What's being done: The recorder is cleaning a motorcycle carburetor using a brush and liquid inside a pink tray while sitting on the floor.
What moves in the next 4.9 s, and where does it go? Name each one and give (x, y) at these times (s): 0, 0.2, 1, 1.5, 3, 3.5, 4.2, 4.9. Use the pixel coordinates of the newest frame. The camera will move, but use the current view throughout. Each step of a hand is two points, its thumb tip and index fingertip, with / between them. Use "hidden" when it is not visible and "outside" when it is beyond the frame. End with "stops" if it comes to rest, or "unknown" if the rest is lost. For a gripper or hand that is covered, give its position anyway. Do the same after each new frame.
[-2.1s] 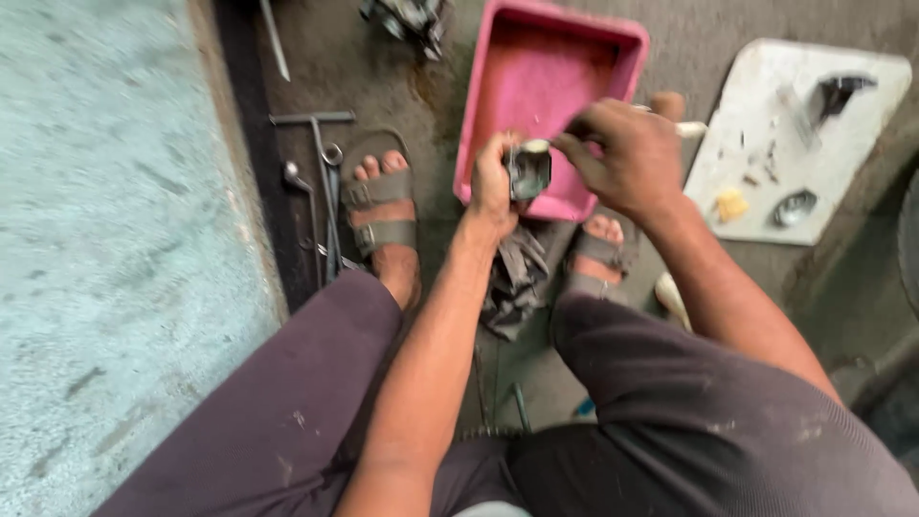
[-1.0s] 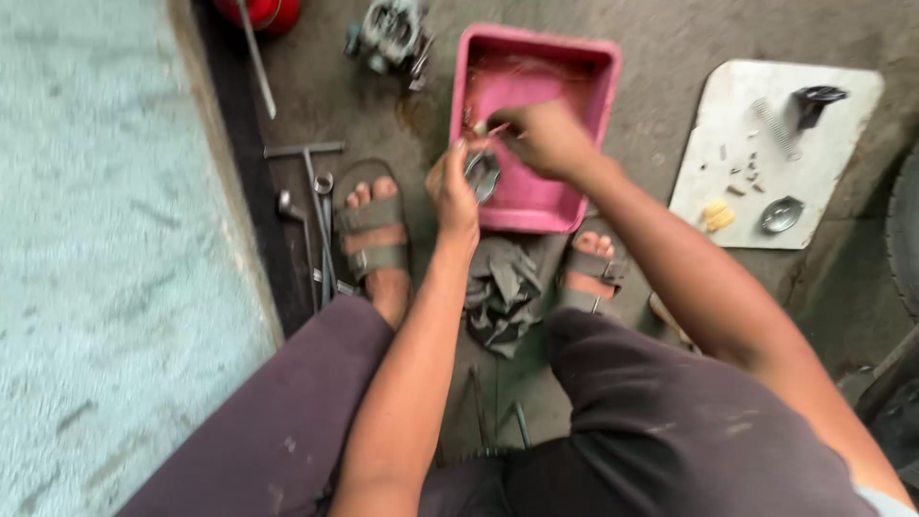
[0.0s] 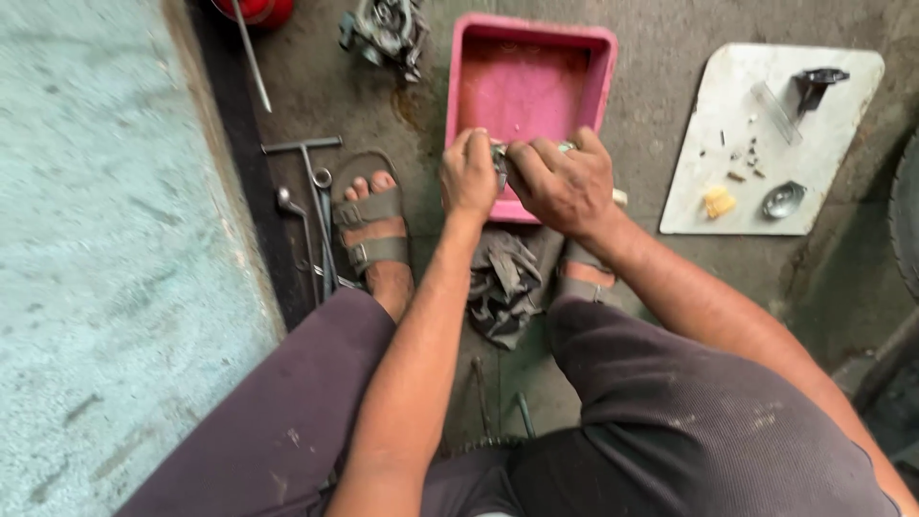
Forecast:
small metal carburetor float bowl: (498, 165) (495, 162) (485, 162) (450, 157) (465, 150) (466, 157) (475, 152) (473, 160)
cream-handled toothbrush: (563, 175) (545, 184) (541, 194) (560, 133) (539, 181) (535, 134) (561, 172) (577, 111)
left hand: (478, 128)/(493, 141) (476, 125)/(497, 146) (464, 133)/(476, 125) (423, 141)/(440, 130) (428, 123)/(457, 127) (409, 123)/(458, 126) (400, 130)/(465, 124) (444, 133)/(457, 142)
right hand: (505, 161)/(514, 150) (514, 174)/(525, 171) (514, 182)/(509, 167) (552, 125)/(554, 123) (528, 169)/(500, 148) (519, 126)/(499, 95) (533, 173)/(521, 167) (563, 110)/(541, 74)

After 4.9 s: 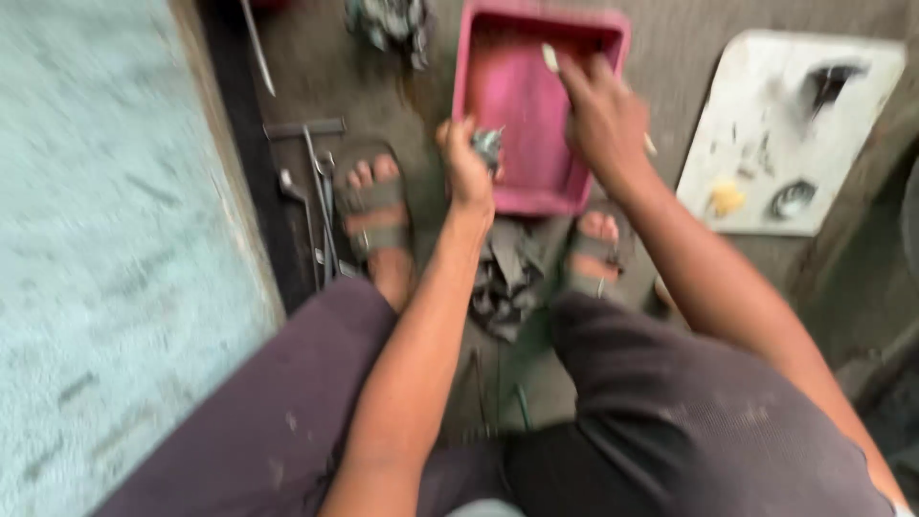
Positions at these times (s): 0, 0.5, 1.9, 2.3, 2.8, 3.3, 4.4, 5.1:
small metal carburetor float bowl: (488, 146) (511, 168) (507, 158) (506, 158) (496, 148) (497, 141) (483, 152) (489, 149)
cream-handled toothbrush: (599, 99) (588, 128) (593, 126) (593, 86) (572, 149) (581, 145) (539, 77) (560, 183)
left hand: (461, 117)/(474, 127) (444, 123)/(510, 140) (440, 118)/(501, 141) (484, 118)/(500, 125) (452, 120)/(494, 118) (449, 118)/(486, 115) (426, 132)/(466, 125) (447, 114)/(498, 125)
right hand: (584, 98)/(563, 59) (576, 140)/(539, 133) (572, 159)/(547, 144) (569, 68)/(552, 46) (541, 135)/(545, 126) (542, 135)/(550, 131) (522, 57)/(511, 42) (513, 165)/(523, 156)

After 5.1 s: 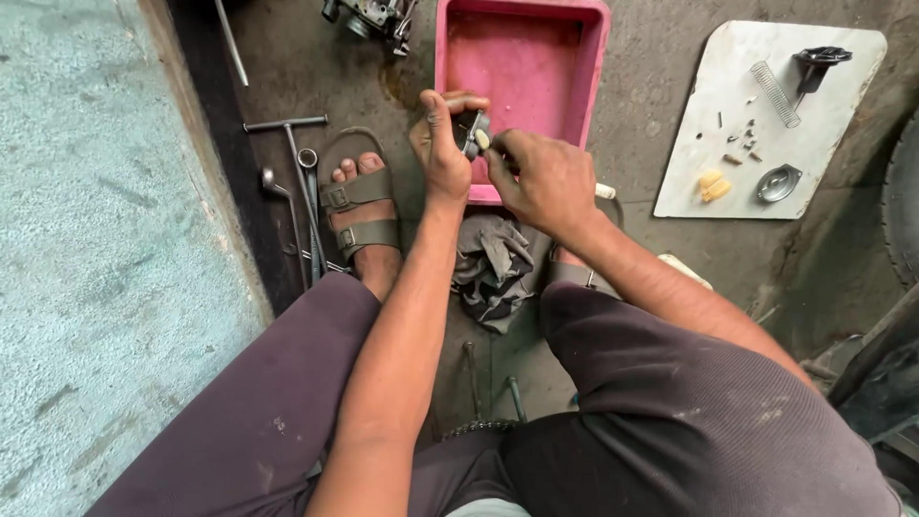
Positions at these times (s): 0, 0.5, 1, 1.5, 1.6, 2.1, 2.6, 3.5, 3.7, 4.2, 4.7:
small metal carburetor float bowl: (471, 134) (481, 133) (485, 131) (471, 124) (474, 127) (478, 127) (496, 146) (497, 132) (481, 120) (474, 138) (493, 143)
cream-handled toothbrush: (546, 167) (556, 150) (548, 156) (577, 106) (549, 85) (564, 113) (547, 168) (546, 159) (607, 114) (545, 77) (550, 113)
left hand: (425, 98)/(480, 108) (436, 91)/(492, 106) (444, 84)/(498, 108) (401, 87)/(471, 89) (404, 90)/(475, 93) (406, 92)/(480, 92) (469, 104)/(506, 120) (464, 94)/(502, 108) (443, 86)/(480, 92) (402, 107)/(470, 103) (413, 114)/(493, 112)
right hand: (497, 149)/(506, 140) (497, 151)/(507, 145) (498, 151)/(511, 153) (530, 71)/(545, 84) (507, 54)/(521, 46) (525, 110)/(532, 120) (505, 163)/(515, 175) (503, 137)/(510, 171) (537, 99)/(561, 117) (496, 78)/(512, 73) (496, 144)/(520, 124)

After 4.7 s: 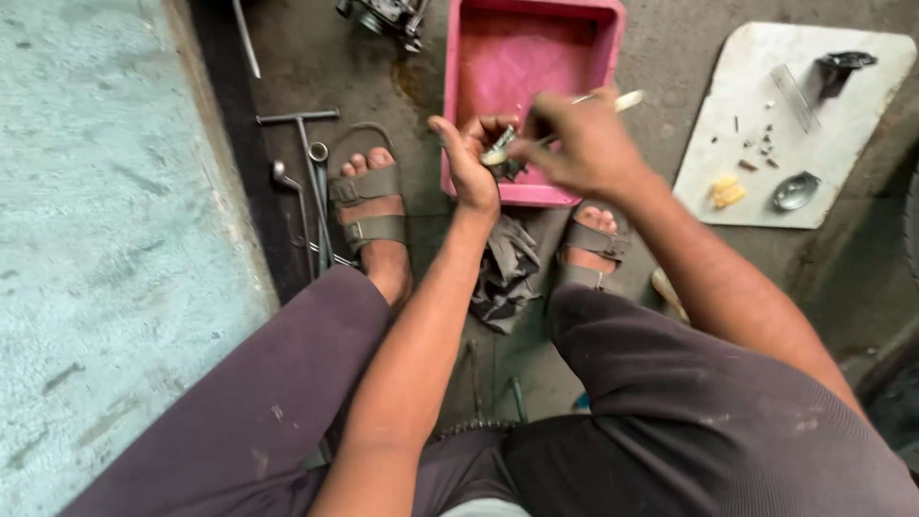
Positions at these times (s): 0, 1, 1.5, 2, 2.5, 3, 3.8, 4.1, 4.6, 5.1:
cream-handled toothbrush: (564, 128) (615, 85) (591, 103) (598, 106) (602, 106) (610, 54) (568, 130) (583, 113) (589, 109) (623, 64)
left hand: (431, 124)/(508, 125) (442, 128)/(490, 136) (424, 126)/(501, 131) (438, 116)/(513, 126) (455, 109)/(543, 131) (486, 114)/(509, 127) (454, 127)/(515, 138) (454, 125)/(507, 151) (448, 126)/(500, 151) (463, 100)/(487, 136)
right hand: (511, 156)/(535, 138) (557, 80)/(573, 61) (538, 121)/(543, 119) (530, 135)/(553, 124) (537, 122)/(567, 115) (538, 42)/(561, 38) (520, 139)/(544, 125) (524, 144)/(557, 131) (534, 132)/(567, 124) (542, 97)/(566, 81)

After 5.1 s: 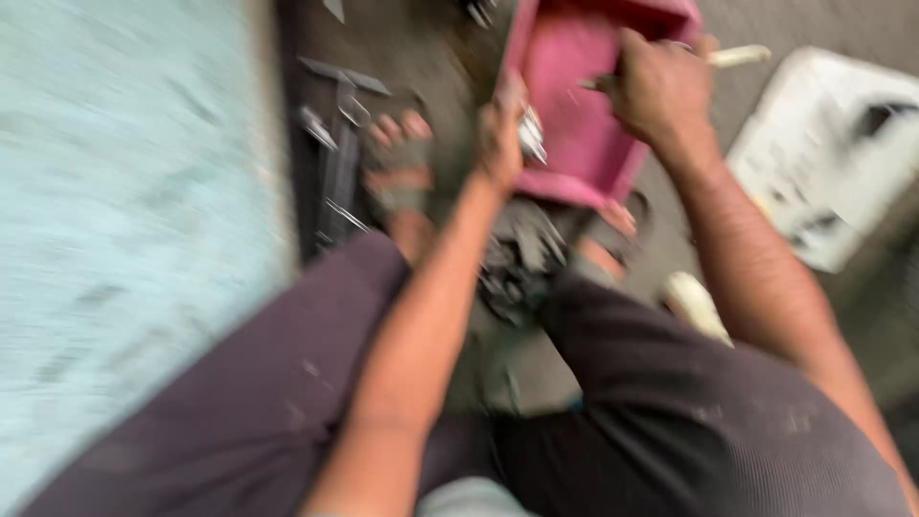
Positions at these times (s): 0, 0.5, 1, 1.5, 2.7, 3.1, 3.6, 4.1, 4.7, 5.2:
small metal carburetor float bowl: (530, 135) (530, 127) (533, 152) (539, 142) (527, 114) (533, 112) (538, 128) (550, 150) (534, 138) (511, 125)
cream-handled toothbrush: (675, 69) (630, 107) (622, 103) (638, 100) (671, 68) (626, 112) (604, 114) (608, 119) (655, 86) (583, 76)
left hand: (509, 81)/(526, 122) (481, 81)/(553, 100) (482, 105)/(564, 123) (486, 91)/(571, 105) (488, 59)/(544, 84) (519, 70)/(544, 69) (542, 96)/(547, 103) (557, 108)/(565, 132) (540, 94)/(543, 116) (495, 83)/(504, 89)
right hand: (587, 90)/(614, 78) (572, 115)/(588, 116) (565, 138)/(587, 125) (578, 120)/(610, 90) (594, 45)/(623, 24) (564, 95)/(586, 92) (556, 134)/(582, 125) (561, 138)/(588, 118) (585, 106)/(601, 90) (554, 43)/(559, 40)

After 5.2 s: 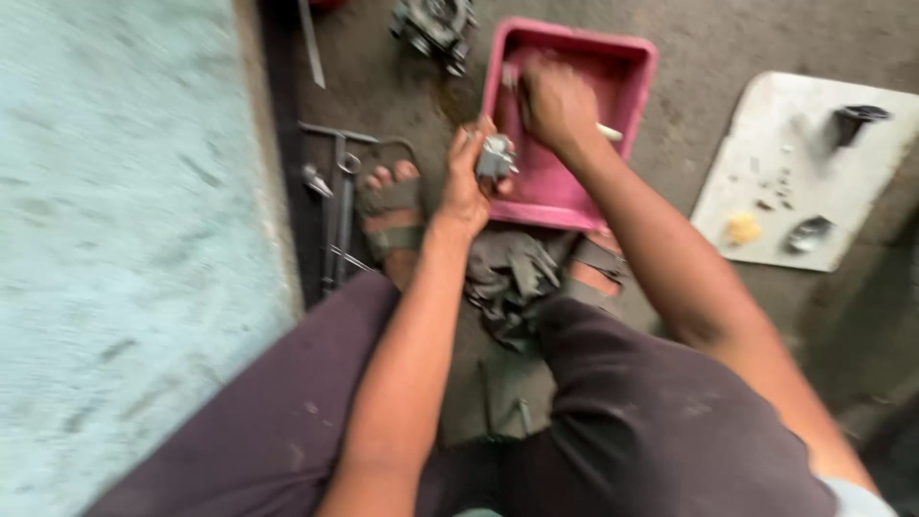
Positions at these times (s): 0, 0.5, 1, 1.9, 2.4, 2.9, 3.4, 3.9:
small metal carburetor float bowl: (497, 158) (509, 169) (516, 170) (509, 151) (509, 151) (513, 177) (505, 165) (506, 164)
cream-handled toothbrush: (563, 106) (598, 125) (591, 156) (651, 101) (604, 121) (587, 142) (593, 140) (595, 130)
left hand: (478, 121)/(487, 125) (479, 113)/(523, 135) (482, 113)/(524, 142) (473, 97)/(514, 122) (499, 110)/(514, 124) (514, 135)/(526, 154) (489, 125)/(508, 140) (486, 117)/(509, 141)
right hand: (533, 79)/(537, 75) (548, 162)/(548, 148) (540, 173)/(561, 143) (572, 93)/(609, 65) (552, 120)/(566, 114) (535, 164)/(561, 153) (536, 152)/(559, 144) (553, 135)/(550, 139)

